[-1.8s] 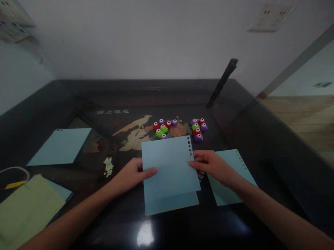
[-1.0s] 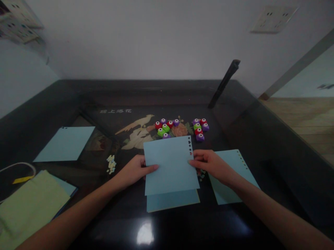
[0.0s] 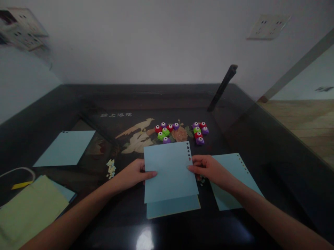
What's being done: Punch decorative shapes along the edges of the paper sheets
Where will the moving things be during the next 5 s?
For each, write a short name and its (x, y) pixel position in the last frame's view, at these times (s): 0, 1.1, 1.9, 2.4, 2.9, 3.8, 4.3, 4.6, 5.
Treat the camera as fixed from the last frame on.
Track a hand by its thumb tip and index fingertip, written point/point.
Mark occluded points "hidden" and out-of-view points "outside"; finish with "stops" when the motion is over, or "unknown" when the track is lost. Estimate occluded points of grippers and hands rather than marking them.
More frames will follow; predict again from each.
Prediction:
light blue paper sheet: (170, 171) (166, 173) (166, 173) (167, 175) (181, 186) (178, 188) (179, 189) stops
green craft punch: (161, 136) (161, 136) (161, 134) (212, 159) (216, 170) (212, 175) (212, 178) (210, 180) (209, 179)
left hand: (158, 174)/(158, 176) (155, 175)/(157, 173) (156, 175)/(156, 175) (157, 177)/(159, 178) (171, 183)/(167, 187) (170, 185)/(166, 192) (172, 186)/(166, 193) (172, 188)/(168, 195) (170, 190)/(170, 191)
right hand: (186, 169)/(192, 170) (179, 136)/(177, 138) (159, 135)/(161, 130) (206, 166)/(204, 154) (215, 177)/(209, 166) (210, 176)/(206, 172) (210, 178)/(207, 174) (207, 183)/(207, 176) (206, 186)/(205, 175)

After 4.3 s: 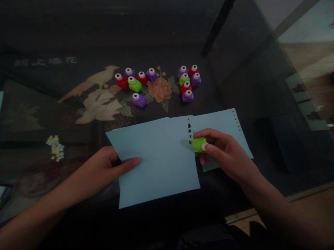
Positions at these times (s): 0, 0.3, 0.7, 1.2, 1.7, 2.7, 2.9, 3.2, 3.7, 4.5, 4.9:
left hand: (145, 161)/(141, 167) (146, 163)/(144, 168) (145, 164)/(147, 162) (146, 163)/(146, 165) (147, 163)/(148, 163) (144, 162)/(147, 164) (144, 162)/(147, 164) (145, 162)/(149, 161) (145, 163)/(150, 160) (146, 167)/(150, 166) (145, 165)/(147, 171)
right hand: (197, 146)/(194, 140) (193, 152)/(193, 142) (191, 155)/(191, 140) (190, 155)/(190, 141) (190, 154)/(192, 142) (189, 152)/(190, 142) stops

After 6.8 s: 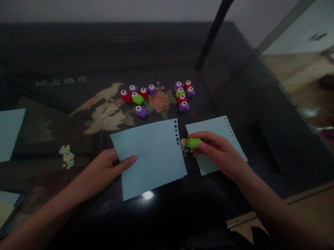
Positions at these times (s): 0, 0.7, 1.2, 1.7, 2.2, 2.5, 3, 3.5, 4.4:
light blue paper sheet: (150, 157) (150, 163) (150, 160) (151, 158) (145, 151) (148, 156) (183, 154) (223, 142) (219, 145)
green craft punch: (195, 143) (203, 117) (194, 98) stops
left hand: (140, 159)/(138, 165) (141, 158)/(142, 159) (140, 157)/(143, 158) (140, 157)/(143, 157) (135, 151)/(137, 154) (126, 143)/(128, 142) (150, 133)/(157, 132) (197, 123)/(198, 120) (194, 127)/(195, 120)
right hand: (196, 144)/(189, 136) (202, 120)/(199, 111) (195, 101)/(193, 96) (193, 101)/(192, 94) (173, 137)/(179, 140) (173, 143)/(180, 142) (203, 139)/(203, 134) (239, 135)/(236, 125) (233, 138)/(233, 130)

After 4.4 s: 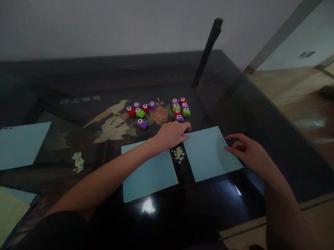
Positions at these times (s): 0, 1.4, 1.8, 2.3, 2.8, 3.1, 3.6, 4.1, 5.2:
light blue paper sheet: (150, 172) (150, 172) (150, 172) (145, 166) (143, 167) (131, 167) (135, 164) (116, 160) (157, 164)
purple craft punch: (142, 124) (142, 124) (142, 124) (142, 124) (142, 124) (142, 124) (142, 124) hidden (190, 149)
left hand: (188, 137)/(189, 131) (127, 156)/(131, 144) (132, 166)/(129, 141) (132, 166)/(129, 145) (126, 161)/(124, 152) (116, 157)/(116, 150) (124, 160)/(127, 166) (106, 157)/(110, 160) (142, 160)/(142, 168)
right hand: (225, 147)/(225, 140) (170, 139)/(167, 137) (162, 157)/(161, 133) (164, 153)/(162, 138) (166, 149)/(167, 143) (160, 155)/(159, 150) (159, 148)/(165, 150) (155, 128)/(154, 128) (186, 157)/(183, 145)

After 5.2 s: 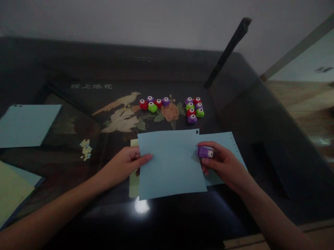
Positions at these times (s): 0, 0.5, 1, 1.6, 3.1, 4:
light blue paper sheet: (171, 162) (164, 162) (163, 162) (164, 162) (166, 165) (169, 165)
purple craft punch: (206, 152) (200, 152) (200, 154) (198, 156) (195, 158) (195, 157)
left hand: (154, 156)/(151, 164) (148, 157)/(135, 169) (147, 158)/(134, 169) (149, 158)/(134, 171) (149, 161)/(136, 174) (152, 164)/(141, 177)
right hand: (200, 160)/(197, 147) (200, 154)/(194, 146) (199, 157)/(195, 151) (196, 161)/(194, 152) (192, 163)/(192, 155) (192, 161)/(192, 154)

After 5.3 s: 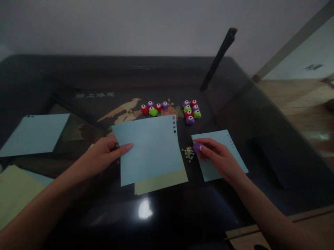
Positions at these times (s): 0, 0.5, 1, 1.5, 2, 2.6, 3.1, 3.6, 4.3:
light blue paper sheet: hidden (151, 150) (152, 152) (154, 152) (155, 154) (159, 151) (162, 150) (225, 148) (218, 155)
purple craft punch: (198, 147) (206, 128) (199, 121) stops
right hand: (199, 146)/(194, 142) (204, 129)/(201, 124) (198, 122)/(198, 120) (201, 124)/(201, 119) (200, 122)/(199, 116) (175, 155)/(169, 142) (183, 162)/(176, 148) (245, 156)/(248, 145) (240, 160)/(243, 151)

